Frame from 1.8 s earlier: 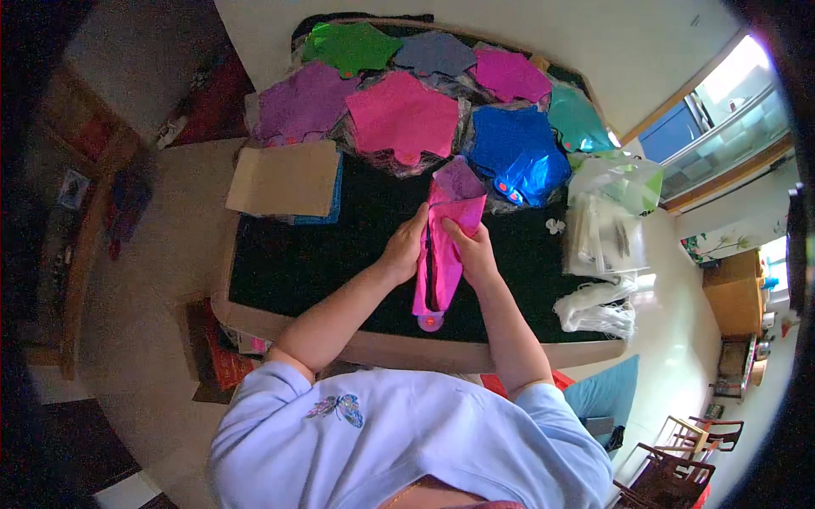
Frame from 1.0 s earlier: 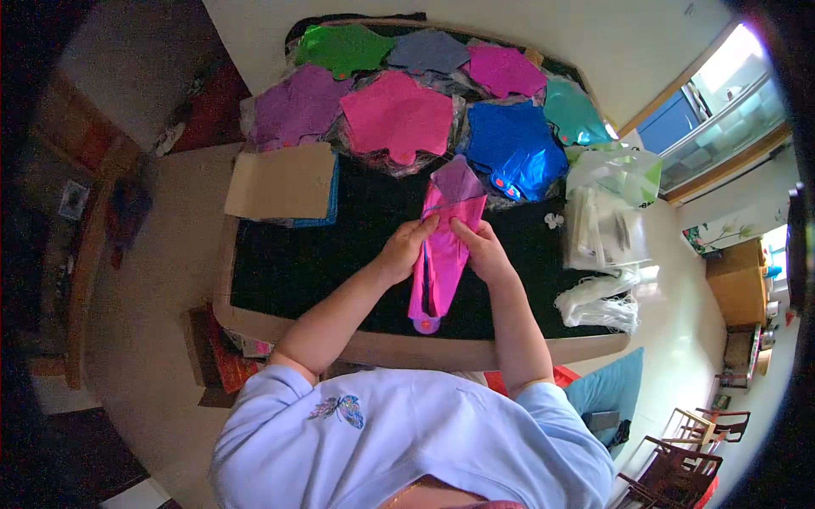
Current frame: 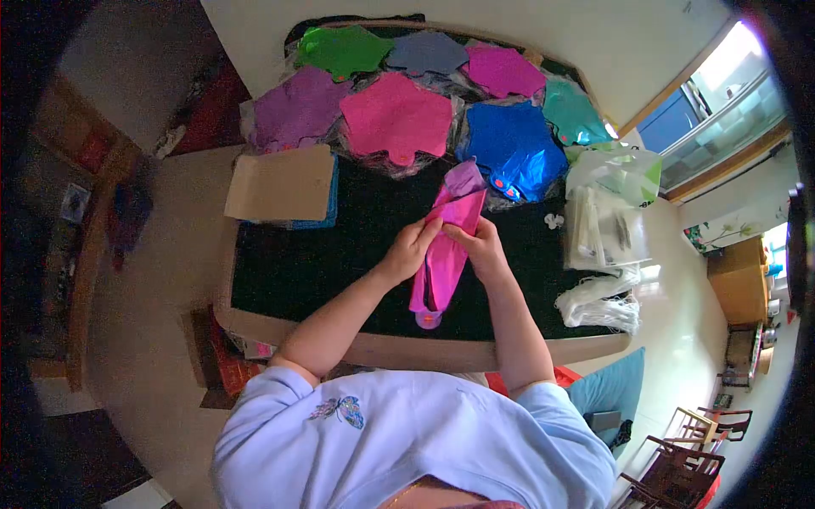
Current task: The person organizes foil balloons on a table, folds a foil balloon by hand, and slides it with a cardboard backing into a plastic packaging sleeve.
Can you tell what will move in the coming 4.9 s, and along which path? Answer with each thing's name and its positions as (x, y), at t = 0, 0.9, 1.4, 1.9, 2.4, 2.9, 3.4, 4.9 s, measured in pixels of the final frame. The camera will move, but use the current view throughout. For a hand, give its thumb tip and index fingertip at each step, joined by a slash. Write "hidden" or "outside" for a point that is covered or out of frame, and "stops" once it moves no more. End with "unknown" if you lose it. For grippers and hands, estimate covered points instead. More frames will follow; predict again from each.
pink and purple foil balloon bundle: (446, 244) (444, 240) (450, 241) (446, 236) (403, 209) (428, 249) (431, 267) (430, 232)
left hand: (440, 224)/(447, 223) (434, 219)/(441, 221) (437, 225)/(444, 227) (431, 217)/(438, 224) (382, 189)/(389, 188) (411, 222)/(419, 226) (413, 250)/(403, 238) (414, 258)/(407, 256)
right hand: (448, 226)/(445, 220) (458, 224)/(454, 217) (486, 208)/(487, 214) (473, 211)/(466, 221) (439, 262)/(441, 263) (448, 278)/(426, 263) (446, 303)/(423, 291) (444, 218)/(459, 212)

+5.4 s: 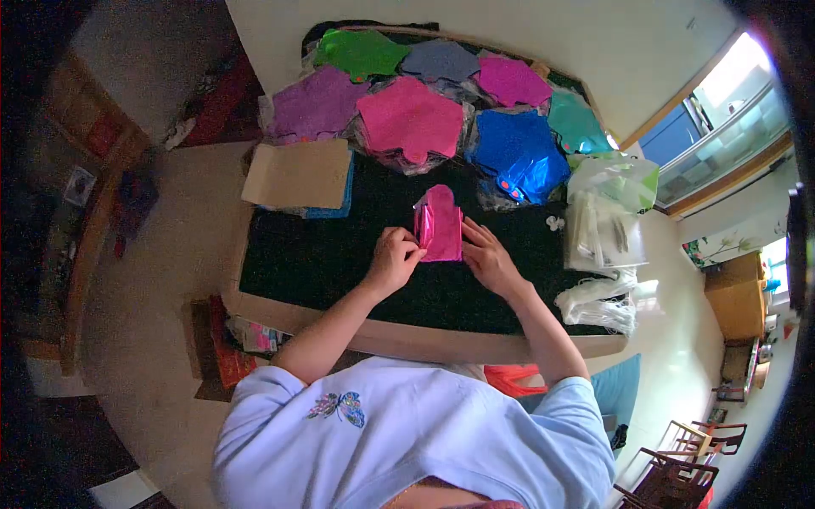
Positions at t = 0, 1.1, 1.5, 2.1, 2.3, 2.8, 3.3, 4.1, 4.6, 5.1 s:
pink and purple foil balloon bundle: (439, 227) (437, 226) (456, 206) (453, 207) (452, 202) (448, 196) (454, 200) (478, 220) (480, 220) (473, 224)
left hand: (424, 254)/(415, 252) (421, 252)/(414, 250) (459, 225)/(460, 224) (456, 224)/(461, 218) (451, 216)/(457, 214) (449, 214)/(452, 209) (444, 207)/(457, 210) (457, 238)/(463, 251) (463, 240)/(467, 250) (449, 217)/(455, 226)
right hand: (471, 253)/(456, 238) (449, 225)/(451, 226) (473, 208)/(470, 215) (476, 215)/(476, 222) (468, 223)/(468, 225) (470, 215)/(477, 210) (467, 219)/(468, 216) (492, 203)/(483, 210) (494, 206)/(486, 217) (483, 209)/(476, 217)

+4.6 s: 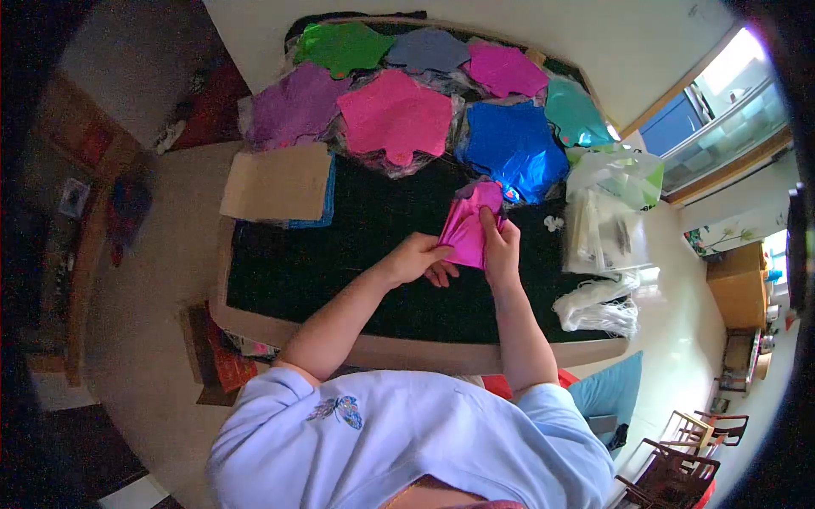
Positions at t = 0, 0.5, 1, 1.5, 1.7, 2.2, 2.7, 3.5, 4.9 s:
pink and purple foil balloon bundle: (470, 227) (462, 231) (460, 234) (469, 235) (471, 234) (427, 207) (421, 203) (428, 215) (446, 241)
left hand: (452, 249)/(457, 258) (436, 224)/(443, 232) (442, 230)/(441, 237) (456, 252)/(453, 262) (454, 259)/(450, 270) (423, 215)/(425, 219) (416, 208)/(420, 214) (425, 218)/(428, 222) (434, 230)/(435, 239)
right hand: (485, 211)/(477, 223) (473, 215)/(466, 223) (466, 217)/(461, 220) (476, 215)/(469, 217) (477, 213)/(471, 215) (474, 211)/(455, 215) (460, 231)/(457, 221) (453, 233)/(452, 220) (457, 227)/(452, 222)

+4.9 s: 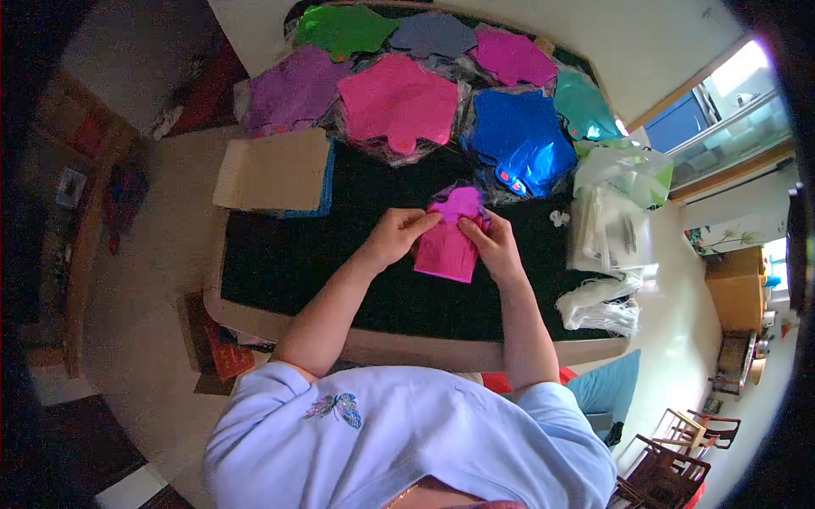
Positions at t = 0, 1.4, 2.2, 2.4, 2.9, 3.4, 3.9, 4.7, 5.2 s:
pink and purple foil balloon bundle: (450, 235) (471, 224) (450, 234) (449, 234) (441, 248) (441, 246) (446, 242) (440, 227) (475, 212)
left hand: (437, 223)/(437, 232) (465, 254)/(467, 261) (438, 217)/(442, 220) (437, 217)/(442, 221) (417, 221)/(420, 220) (439, 224)/(443, 232) (443, 223)/(445, 228) (429, 207)/(433, 212) (403, 204)/(406, 193)
right hand: (461, 221)/(456, 215) (485, 208)/(482, 207) (461, 221)/(456, 216) (465, 222)/(458, 218) (470, 242)/(458, 236) (475, 243)/(458, 238) (474, 218)/(465, 222) (455, 222)/(451, 217) (484, 209)/(483, 205)

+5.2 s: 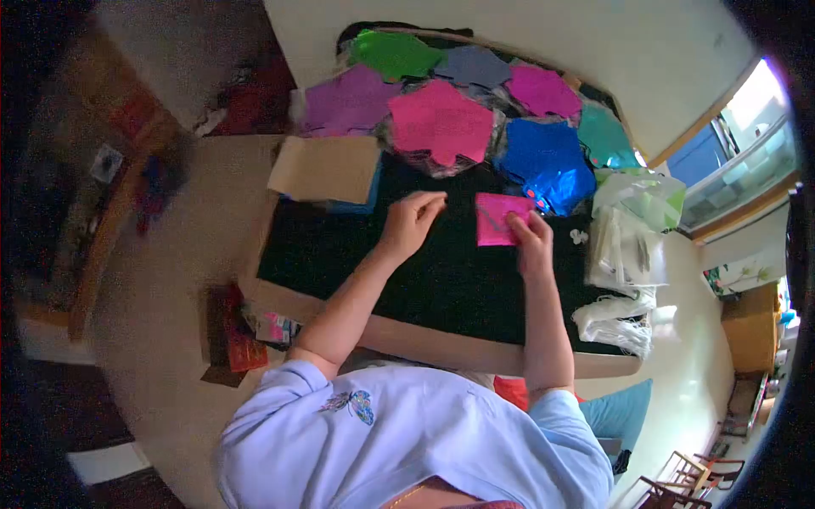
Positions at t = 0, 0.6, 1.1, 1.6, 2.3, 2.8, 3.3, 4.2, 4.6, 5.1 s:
pink and purple foil balloon bundle: (503, 220) (502, 219) (462, 228) (429, 242) (422, 248) (431, 250) (433, 250) (427, 250) (428, 251) (421, 251)
cardboard backing card: (326, 169) (326, 168) (431, 251) (432, 251) (440, 251) (441, 251) (443, 251) (444, 251) (441, 253) (434, 250)
left hand: (442, 204)/(444, 197) (337, 192)/(343, 173) (432, 264)/(433, 257) (417, 264)/(421, 250) (391, 260)/(403, 236) (406, 265)/(413, 245) (406, 265)/(414, 235) (411, 261)/(411, 227) (421, 254)/(435, 230) (405, 226)/(402, 215)
right hand: (511, 218)/(510, 215) (510, 216)/(509, 212) (473, 236)/(467, 223) (441, 260)/(430, 244) (423, 274)/(419, 261) (435, 287)/(423, 271) (442, 281)/(427, 263) (434, 265)/(424, 239) (433, 267)/(427, 239) (434, 266)/(420, 240)

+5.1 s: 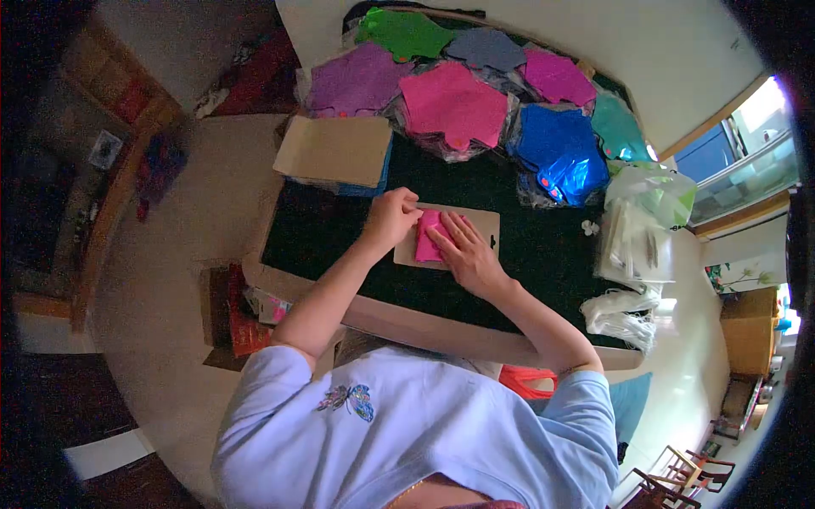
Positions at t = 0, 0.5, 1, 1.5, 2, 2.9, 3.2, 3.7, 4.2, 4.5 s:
pink and purple foil balloon bundle: (433, 237) (433, 236) (433, 236) (436, 236) (440, 239) (446, 238) (471, 215) (488, 218) stops
cardboard backing card: (447, 237) (446, 237) (446, 238) (447, 238) (457, 239) (458, 239) (482, 210) (490, 212) (488, 221) (485, 217)
left hand: (417, 210)/(414, 199) (426, 209)/(424, 206) (424, 207)/(425, 208) (412, 203)/(407, 184) (423, 232)/(429, 216) (427, 232)/(418, 220) (450, 212)/(453, 195) (471, 219)/(475, 211) (473, 224)/(477, 221) (468, 217)/(472, 215)
right hand: (447, 253)/(433, 226) (447, 253)/(431, 227) (447, 253)/(430, 228) (447, 252)/(431, 229) (445, 253)/(437, 226) (453, 255)/(444, 240) (491, 209)/(503, 191) (500, 198)/(500, 197) (500, 199)/(498, 198) (504, 200)/(499, 205)

